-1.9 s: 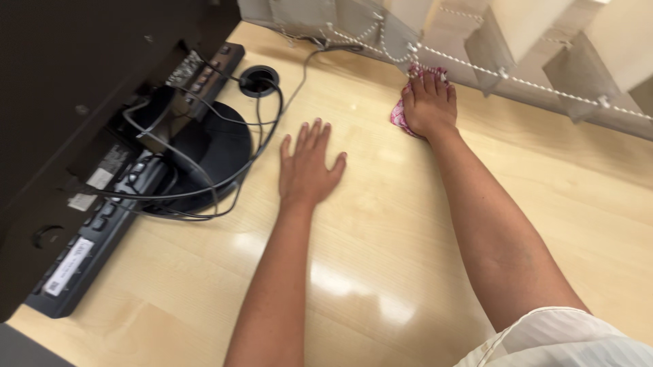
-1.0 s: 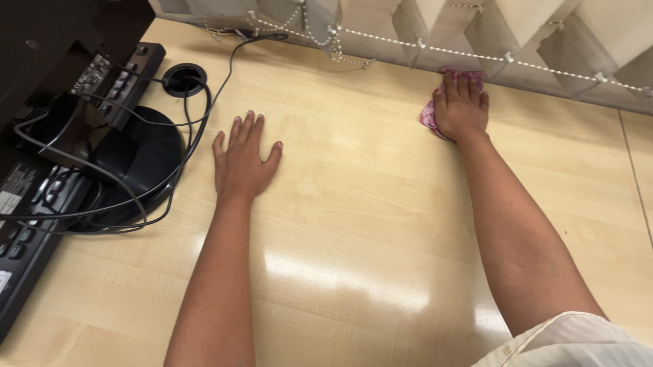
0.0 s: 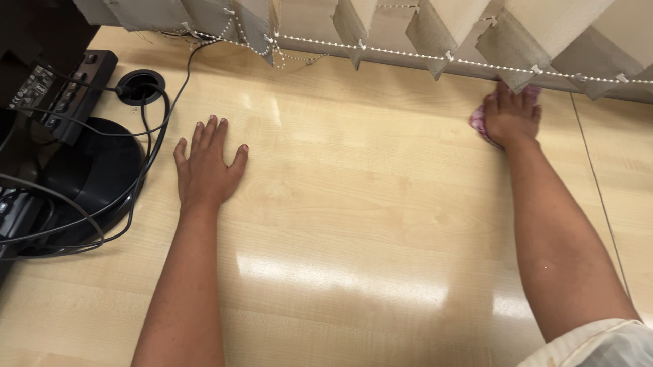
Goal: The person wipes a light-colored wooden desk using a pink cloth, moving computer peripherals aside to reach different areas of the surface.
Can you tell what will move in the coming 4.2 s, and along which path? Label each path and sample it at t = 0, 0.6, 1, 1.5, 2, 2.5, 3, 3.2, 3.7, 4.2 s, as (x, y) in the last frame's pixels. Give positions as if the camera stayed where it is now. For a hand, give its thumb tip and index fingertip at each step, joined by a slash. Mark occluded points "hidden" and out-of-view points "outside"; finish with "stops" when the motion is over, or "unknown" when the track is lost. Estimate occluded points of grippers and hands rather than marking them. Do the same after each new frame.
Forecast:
pink patterned cloth: (505, 112) (562, 131) (500, 109) (315, 94) (226, 92) (178, 114) (171, 120) (179, 113) (303, 91) (411, 88)
left hand: (244, 150)/(223, 123) (243, 149)/(223, 122) (246, 145)/(222, 117) (248, 145)/(224, 117) (257, 140)/(204, 104) (251, 151)/(197, 98) (252, 153)/(191, 100) (256, 153)/(195, 103) (247, 146)/(207, 119) (245, 146)/(206, 120)
right hand: (490, 97)/(502, 80) (548, 118)/(568, 108) (482, 97)/(503, 81) (291, 92)/(300, 66) (210, 110)/(200, 79) (184, 139)/(164, 123) (178, 143)/(153, 129) (190, 136)/(173, 110) (280, 89)/(282, 66) (391, 85)/(398, 63)

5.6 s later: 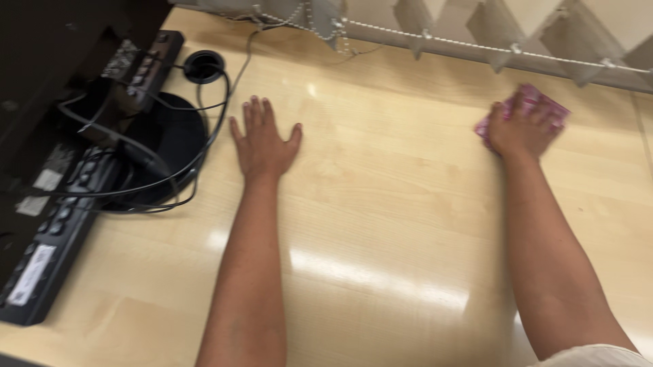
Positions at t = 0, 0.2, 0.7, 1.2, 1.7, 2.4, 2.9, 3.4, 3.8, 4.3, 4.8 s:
pink patterned cloth: (522, 120) (466, 105) (344, 95) (253, 93) (294, 93) (527, 115) (621, 169) (559, 145) (397, 101) (256, 101) (223, 98)
left hand: (298, 126)/(262, 98) (301, 126)/(265, 99) (304, 122)/(266, 96) (297, 109)/(252, 81) (298, 113)/(259, 90) (287, 125)/(257, 103) (284, 126)/(255, 106) (283, 153)/(257, 128) (285, 149)/(259, 125) (281, 133)/(235, 108) (278, 133)/(231, 112)
right hand: (501, 104)/(528, 88) (440, 93)/(460, 73) (320, 94)/(323, 69) (253, 125)/(241, 95) (280, 110)/(272, 83) (510, 105)/(516, 86) (610, 152)/(623, 139) (539, 136)/(554, 116) (373, 98)/(379, 74) (243, 122)/(234, 97) (217, 119)/(202, 97)

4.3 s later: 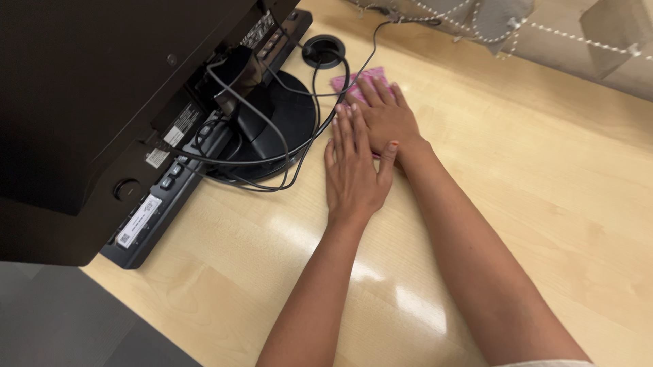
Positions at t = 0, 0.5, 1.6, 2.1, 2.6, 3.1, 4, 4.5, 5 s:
pink patterned cloth: (365, 100) (333, 90) (435, 121) (601, 161) outside outside (617, 212) (495, 197) (451, 165)
left hand: (396, 143)/(353, 106) (393, 142)/(346, 109) (397, 149)/(355, 127) (390, 148)/(351, 128) (385, 147)/(349, 129) (381, 163)/(348, 129) (393, 183)/(369, 148) (390, 181)/(367, 148) (398, 180)/(372, 147)
right hand: (346, 119)/(343, 91) (322, 110)/(313, 84) (414, 119)/(418, 90) (579, 146)/(594, 118) outside outside (591, 195)/(613, 169) (476, 194)/(476, 159) (426, 159)/(430, 128)

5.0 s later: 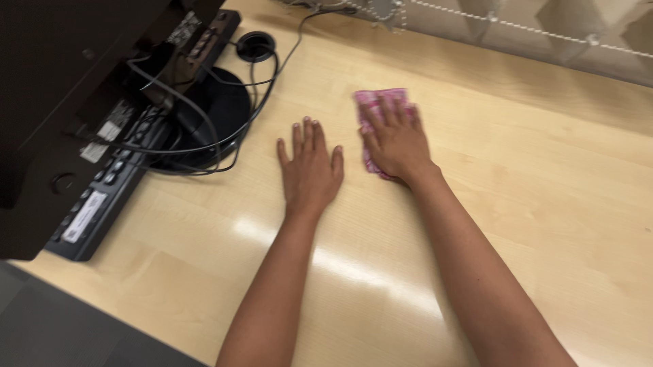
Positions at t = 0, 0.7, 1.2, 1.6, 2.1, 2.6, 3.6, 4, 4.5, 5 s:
pink patterned cloth: (387, 131) (379, 109) (311, 104) (301, 87) (357, 42) (330, 75) (435, 54) (346, 86) (302, 122) (399, 62)
left hand: (339, 148)/(314, 123) (343, 139)/(316, 118) (330, 140)/(298, 108) (332, 141)/(300, 115) (331, 142)/(304, 118) (331, 141)/(303, 115) (332, 142)/(306, 118) (333, 141)/(308, 107) (334, 144)/(303, 105) (330, 148)/(306, 119)
right hand: (363, 128)/(365, 101) (347, 113)/(366, 87) (299, 112)/(284, 101) (294, 95)/(286, 78) (331, 29)/(345, 13) (314, 87)/(307, 63) (415, 47)/(422, 29) (332, 96)/(323, 76) (305, 135)/(287, 116) (377, 59)/(381, 41)

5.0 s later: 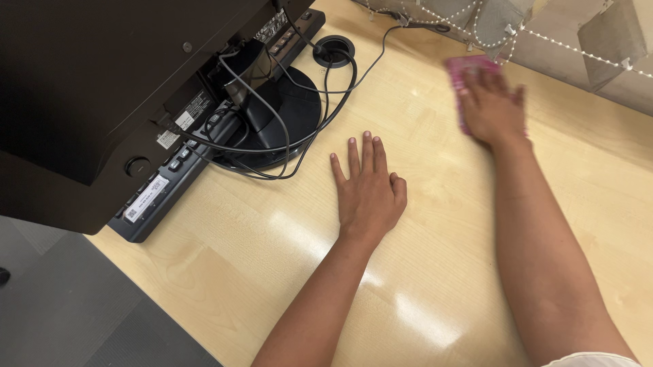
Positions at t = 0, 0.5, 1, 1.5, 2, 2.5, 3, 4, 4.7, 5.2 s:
pink patterned cloth: (484, 95) (429, 116) (362, 153) (366, 158) (371, 161) (363, 152) (388, 162) (449, 134) (437, 156) (344, 180)
left hand: (392, 178)/(372, 140) (396, 171)/(373, 127) (394, 176)/(366, 135) (397, 170)/(351, 139) (379, 207)/(335, 182) (381, 203)/(336, 176) (373, 197)/(339, 171) (376, 197)/(347, 166) (386, 190)/(349, 163) (393, 183)/(344, 154)
right hand: (460, 87)/(467, 68) (411, 125)/(405, 99) (361, 187)/(347, 159) (358, 192)/(345, 153) (358, 182)/(341, 156) (351, 169)/(336, 145) (381, 181)/(368, 152) (426, 131)/(425, 100) (416, 163)/(416, 131) (336, 221)/(320, 179)

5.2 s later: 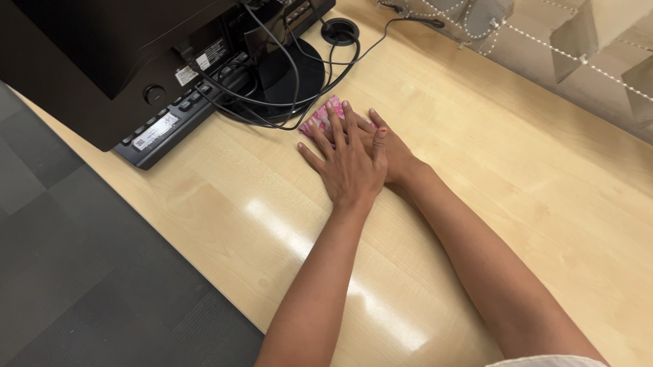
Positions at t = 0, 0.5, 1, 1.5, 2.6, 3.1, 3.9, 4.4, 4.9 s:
pink patterned cloth: (342, 131) (472, 138) (434, 137) (522, 109) (451, 160) (581, 194) (602, 145) outside (494, 182)
left hand: (385, 132)/(344, 106) (382, 149)/(359, 119) (377, 149)/(357, 120) (380, 150)/(356, 120) (389, 147)/(359, 118) (448, 179)/(429, 142) (470, 175)/(446, 139) (471, 175)/(447, 139) (459, 175)/(445, 140)
right hand: (330, 166)/(320, 129) (456, 140)/(457, 115) (418, 143)/(416, 118) (504, 102)/(517, 81) (432, 165)/(436, 137) (553, 183)/(568, 156) (583, 134)/(600, 119) outside (473, 186)/(479, 157)

